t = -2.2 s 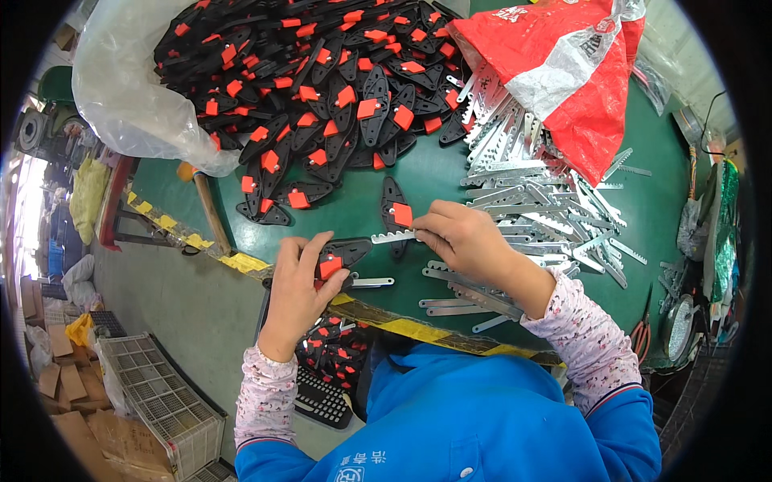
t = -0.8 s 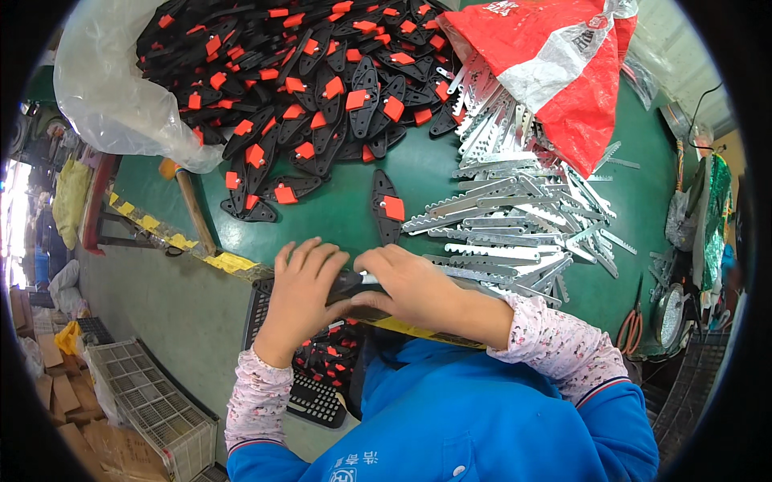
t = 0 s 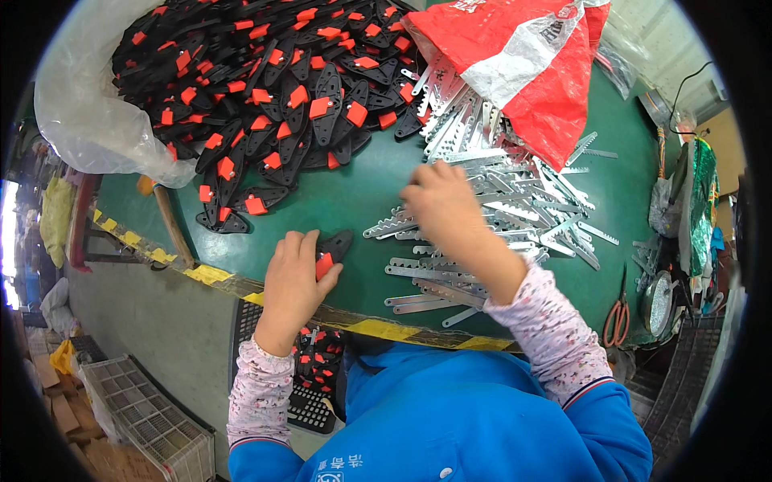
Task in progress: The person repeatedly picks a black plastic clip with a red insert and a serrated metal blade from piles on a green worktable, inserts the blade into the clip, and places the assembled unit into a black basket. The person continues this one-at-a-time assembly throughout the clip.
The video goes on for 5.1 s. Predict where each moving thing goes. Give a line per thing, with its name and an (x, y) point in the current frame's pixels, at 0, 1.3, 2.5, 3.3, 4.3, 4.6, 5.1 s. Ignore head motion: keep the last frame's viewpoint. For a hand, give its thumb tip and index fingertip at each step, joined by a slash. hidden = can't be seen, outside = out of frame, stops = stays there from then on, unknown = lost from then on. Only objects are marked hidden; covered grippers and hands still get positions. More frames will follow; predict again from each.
black clip with red insert: (329, 255) (318, 274) (330, 306) stops
serrated metal blade: hidden (364, 252) (387, 293) stops
black clip with red insert: (222, 221) (222, 221) (266, 224) (309, 259) (298, 256) (323, 267) (325, 278)
serrated metal blade: hidden hidden (349, 235) (377, 218) (372, 225) (369, 245) (376, 265)
left hand: (337, 273)/(314, 232) (326, 294)/(312, 253) (265, 222)/(236, 208) (316, 283)/(307, 235) (300, 289)/(304, 237) (334, 299)/(325, 251) (341, 297)/(341, 264)
right hand: (412, 208)/(410, 203) (367, 261)/(374, 251) (394, 231)/(389, 219) (407, 235)/(408, 221) (403, 239)/(401, 222) (397, 258)/(395, 243) (388, 254)/(380, 234)

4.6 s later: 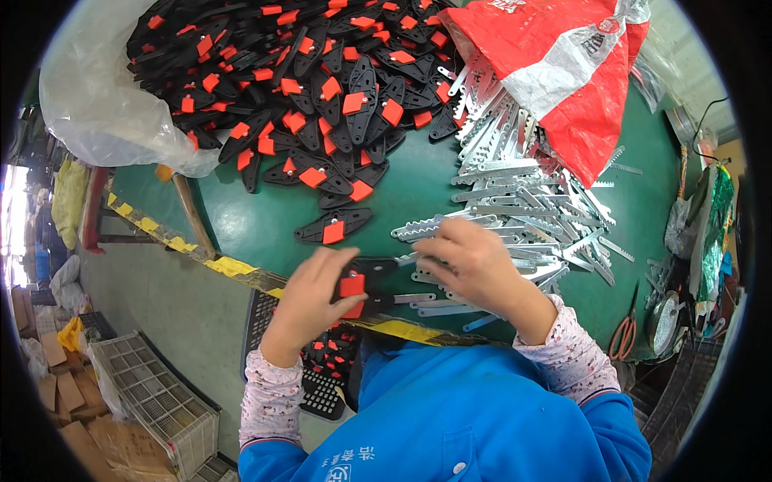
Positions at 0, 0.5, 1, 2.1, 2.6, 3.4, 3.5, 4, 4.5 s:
serrated metal blade: (408, 259) (412, 276) (400, 269) stops
black clip with red insert: (334, 227) (334, 227) (344, 237) (355, 259) (343, 265) (352, 262) stops
serrated metal blade: hidden hidden (416, 236) (398, 248) (384, 259) (390, 257) stops
black clip with red insert: (364, 184) (364, 184) (364, 184) (364, 184) (359, 197) (331, 235) (334, 241) stops
serrated metal blade: hidden hidden hidden hidden hidden (402, 229) (402, 221) (414, 189) (419, 197)
left hand: (360, 298)/(354, 250) (367, 296)/(369, 264) (342, 257)/(334, 214) (359, 277)/(360, 235) (339, 253)/(332, 234) (342, 255)/(322, 209) (340, 262)/(322, 206) (348, 266)/(336, 221) (352, 270)/(336, 221)
right hand: (426, 263)/(426, 248) (416, 256)/(410, 237) (422, 234)/(424, 228) (390, 267)/(395, 248) (369, 225)/(371, 189) (418, 231)/(421, 222) (418, 224)/(416, 215) (439, 158)/(431, 164) (444, 186)/(435, 177)

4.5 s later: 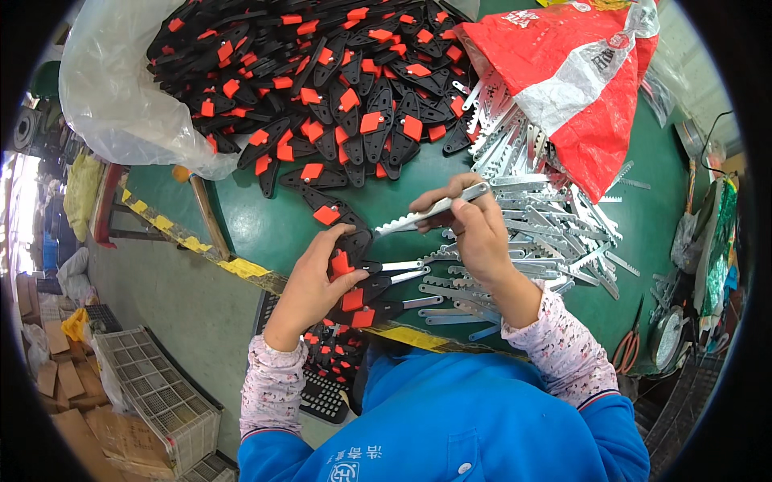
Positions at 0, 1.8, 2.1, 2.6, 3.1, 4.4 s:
black clip with red insert: (330, 210) (338, 218) (341, 249) (349, 254) (368, 263) (366, 304)
serrated metal blade: hidden (441, 210) (433, 218) (436, 219) (425, 237) (412, 289)
left hand: (364, 276)/(351, 228) (335, 228)/(332, 189) (346, 266)/(342, 226) (362, 272)/(351, 235) (375, 279)/(369, 242) (367, 273)/(348, 234)
right hand: (456, 198)/(448, 190) (434, 208)/(436, 202) (442, 206)/(441, 206) (440, 209)/(439, 210) (399, 238)/(397, 247) (455, 254)/(450, 245)

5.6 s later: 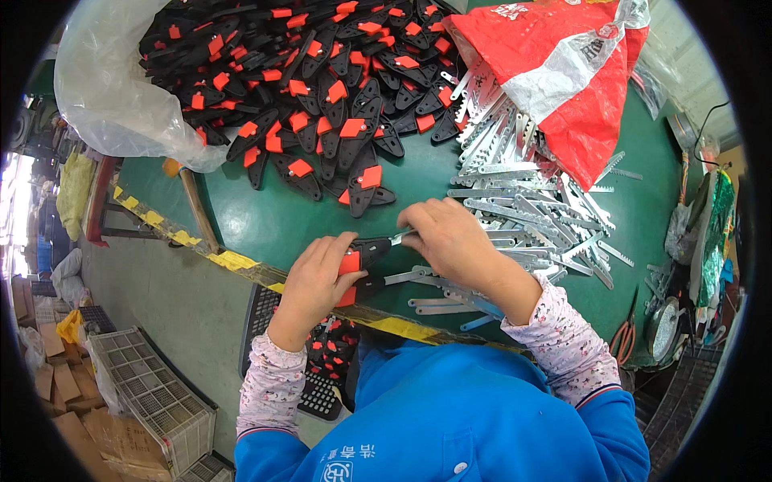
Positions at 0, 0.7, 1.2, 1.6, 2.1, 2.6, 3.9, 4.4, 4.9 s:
serrated metal blade: (404, 236) (395, 255) (388, 268) (388, 268) (388, 268) (388, 268) (388, 268) (388, 268) hidden
black clip with red insert: (372, 196) (352, 226) (350, 240) (334, 240) (349, 253) (336, 264) (343, 267) hidden hidden
serrated metal blade: hidden hidden (420, 211) (374, 226) (389, 245) (368, 261) (378, 258) (378, 258) hidden
black clip with red insert: (364, 181) (364, 181) (364, 181) (364, 181) (364, 181) (343, 206) (340, 246) (351, 245) (302, 321)
serrated metal blade: hidden hidden hidden hidden hidden hidden (379, 233) (393, 237) (331, 332)
left hand: (363, 277)/(355, 234) (352, 251)/(339, 204) (350, 260)/(344, 215) (335, 261)/(331, 216) (344, 270)/(341, 228) (341, 264)/(337, 233) (339, 265)/(341, 220) (355, 271)/(349, 224) (315, 313)/(299, 276)
right hand: (405, 245)/(405, 231) (368, 243)/(359, 218) (422, 218)/(428, 210) (384, 231)/(380, 221) (388, 255)/(389, 237) (354, 235)/(357, 202) (388, 238)/(379, 226) (390, 252)/(384, 226) (383, 217)/(380, 197)

